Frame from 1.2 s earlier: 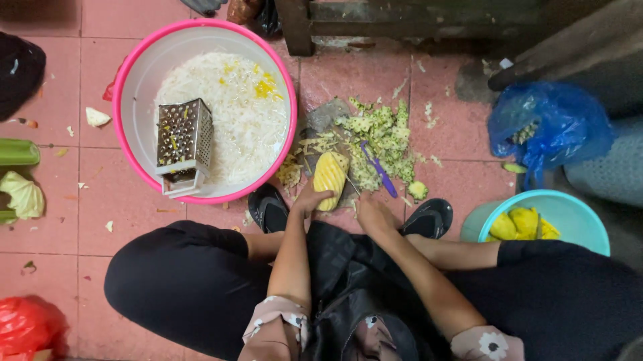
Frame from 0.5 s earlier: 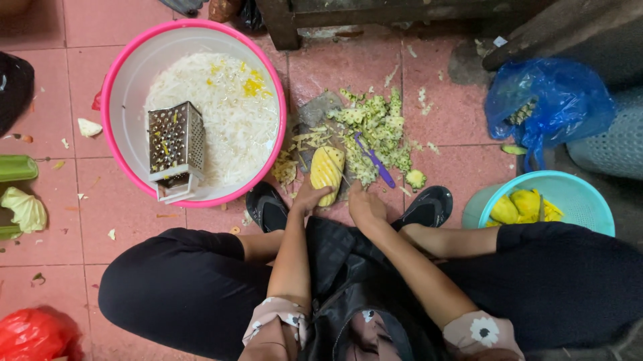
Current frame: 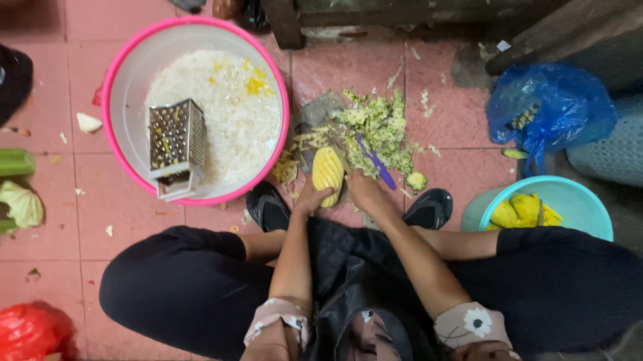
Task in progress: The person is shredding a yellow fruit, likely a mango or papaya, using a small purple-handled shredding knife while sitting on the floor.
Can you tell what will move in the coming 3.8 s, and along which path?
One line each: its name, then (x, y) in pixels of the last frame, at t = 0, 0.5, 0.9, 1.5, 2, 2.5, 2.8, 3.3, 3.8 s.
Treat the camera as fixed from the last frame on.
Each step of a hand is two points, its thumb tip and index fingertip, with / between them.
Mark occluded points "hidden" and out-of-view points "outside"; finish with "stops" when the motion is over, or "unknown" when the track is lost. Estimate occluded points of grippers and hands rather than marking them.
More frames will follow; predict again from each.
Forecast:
red-handled knife: (348, 169) (349, 168) (333, 163) (347, 175) (338, 180) (337, 180) (332, 175) (330, 170) (339, 171)
left hand: (339, 187)/(323, 174) (337, 188)/(321, 170) (340, 188)/(323, 170) (311, 182)/(301, 167) (334, 189)/(315, 171) stops
right hand: (351, 180)/(357, 181) (351, 172)/(353, 181) (332, 156)/(333, 167) (348, 189)/(357, 194) (350, 199)/(358, 196) (351, 197)/(353, 197) (342, 189)/(343, 189) (332, 175)/(337, 175) (343, 184)/(350, 191)

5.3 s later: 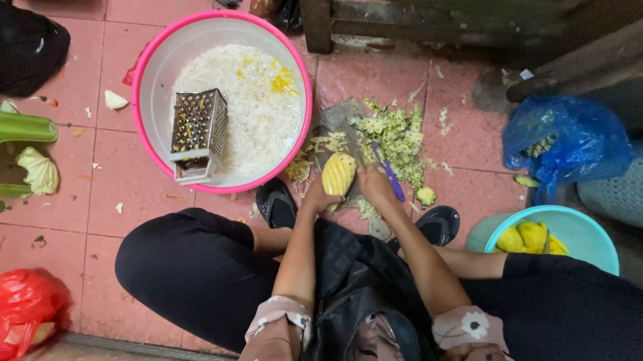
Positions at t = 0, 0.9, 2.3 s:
right hand: (357, 169)/(365, 179) (359, 175)/(359, 186) (347, 171)/(351, 171)

